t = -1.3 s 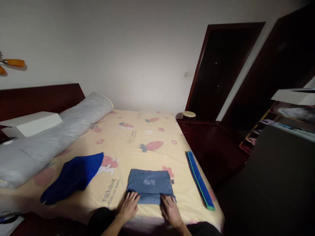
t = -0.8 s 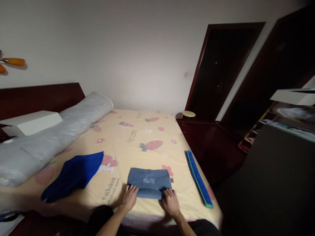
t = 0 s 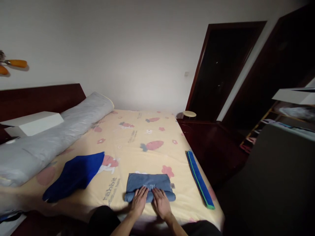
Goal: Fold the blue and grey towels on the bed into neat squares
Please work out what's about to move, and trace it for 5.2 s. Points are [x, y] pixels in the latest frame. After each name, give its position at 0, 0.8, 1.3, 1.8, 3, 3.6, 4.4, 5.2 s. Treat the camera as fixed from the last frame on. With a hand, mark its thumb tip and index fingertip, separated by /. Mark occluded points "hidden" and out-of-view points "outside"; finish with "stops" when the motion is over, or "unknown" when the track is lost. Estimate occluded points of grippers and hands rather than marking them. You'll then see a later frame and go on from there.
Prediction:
left hand: [145, 196]/[150, 189] [144, 190]/[145, 182] [137, 186]/[136, 180] [137, 198]/[142, 197] [131, 195]/[133, 188] [135, 199]/[141, 190] [143, 202]/[149, 189] [131, 196]/[138, 187]
right hand: [154, 199]/[150, 190] [151, 189]/[150, 182] [161, 186]/[161, 179] [170, 198]/[165, 197] [174, 193]/[170, 185] [165, 200]/[159, 189] [153, 201]/[150, 189] [167, 200]/[162, 191]

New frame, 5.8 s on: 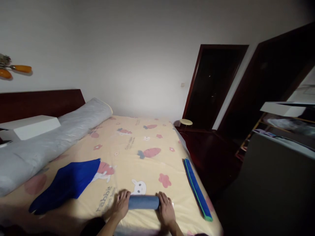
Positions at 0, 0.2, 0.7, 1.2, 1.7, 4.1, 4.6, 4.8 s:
grey-blue towel with lettering: [144, 202] [144, 202] [143, 202] [143, 202] [143, 201] [149, 198] [154, 198] [154, 195]
left hand: [123, 203]/[130, 193] [121, 207]/[130, 194] [142, 208]/[144, 192] [132, 210]/[137, 192] [120, 207]/[129, 193] [145, 224]/[142, 205] [143, 227]/[140, 204] [147, 227]/[142, 202]
right hand: [161, 207]/[157, 194] [162, 207]/[158, 194] [146, 211]/[144, 192] [153, 210]/[151, 193] [164, 209]/[159, 194] [153, 190]/[148, 183] [157, 189]/[153, 182] [159, 189]/[155, 181]

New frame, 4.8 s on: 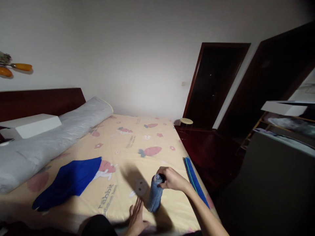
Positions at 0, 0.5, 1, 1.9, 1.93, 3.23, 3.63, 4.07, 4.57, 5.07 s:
grey-blue towel with lettering: [156, 193] [169, 191] [187, 177] stops
royal blue towel: [70, 181] [70, 181] [70, 181] [70, 181] [70, 181] [70, 181] [71, 180] [93, 180] [134, 181] [149, 188]
left hand: [148, 224]/[143, 200] [159, 223]/[156, 199] outside/[157, 211] outside/[158, 212] outside/[158, 212] [82, 197]/[84, 191] [85, 186]/[83, 187] unknown
right hand: [161, 187]/[156, 179] [175, 183]/[170, 174] [194, 161]/[190, 157] [200, 202]/[191, 193] [199, 203]/[191, 193] unknown

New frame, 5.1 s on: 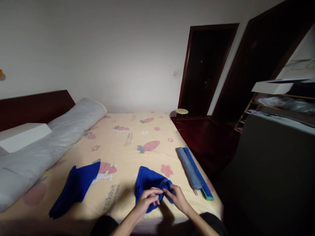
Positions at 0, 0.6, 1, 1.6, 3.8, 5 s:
royal blue towel: [151, 185] [151, 187] [153, 194] [158, 191] [151, 195] [141, 165]
left hand: [158, 196]/[162, 194] [157, 198]/[159, 200] [144, 179]/[144, 180] [140, 185]/[146, 181] [98, 195]/[99, 196] [87, 181]/[90, 177]
right hand: [163, 188]/[166, 194] [162, 188]/[165, 195] [163, 189]/[167, 192] [180, 180]/[175, 178] [197, 186]/[197, 187] [188, 168]/[187, 168]

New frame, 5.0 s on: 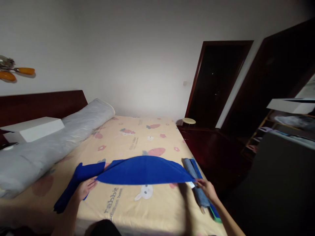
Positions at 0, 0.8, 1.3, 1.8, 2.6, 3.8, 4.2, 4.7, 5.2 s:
royal blue towel: [145, 171] [143, 189] [143, 189] [144, 187] stops
left hand: [92, 179]/[95, 176] [89, 196]/[91, 197] [88, 197]/[89, 198] [109, 180]/[109, 178] [101, 200]/[97, 196] [127, 187]/[129, 178] [122, 182]/[121, 176] [140, 181]/[144, 173] [117, 172]/[116, 165]
right hand: [196, 181]/[194, 181] [201, 215]/[198, 213] [200, 217]/[202, 219] [182, 201]/[179, 200] [184, 214]/[187, 207] [156, 192]/[155, 184] [168, 188]/[169, 182] [148, 184]/[147, 176] [174, 176]/[177, 170]

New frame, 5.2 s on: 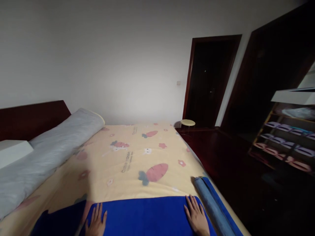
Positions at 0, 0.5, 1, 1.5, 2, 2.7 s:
left hand: [104, 213]/[102, 202] [97, 206]/[95, 197] [137, 215]/[137, 202] [105, 212]/[98, 204] [105, 214]/[99, 205] [106, 205]/[100, 196]
right hand: [184, 208]/[186, 196] [186, 206]/[188, 196] [161, 213]/[161, 200] [188, 205]/[194, 196] [189, 205]/[194, 196] [188, 202]/[193, 195]

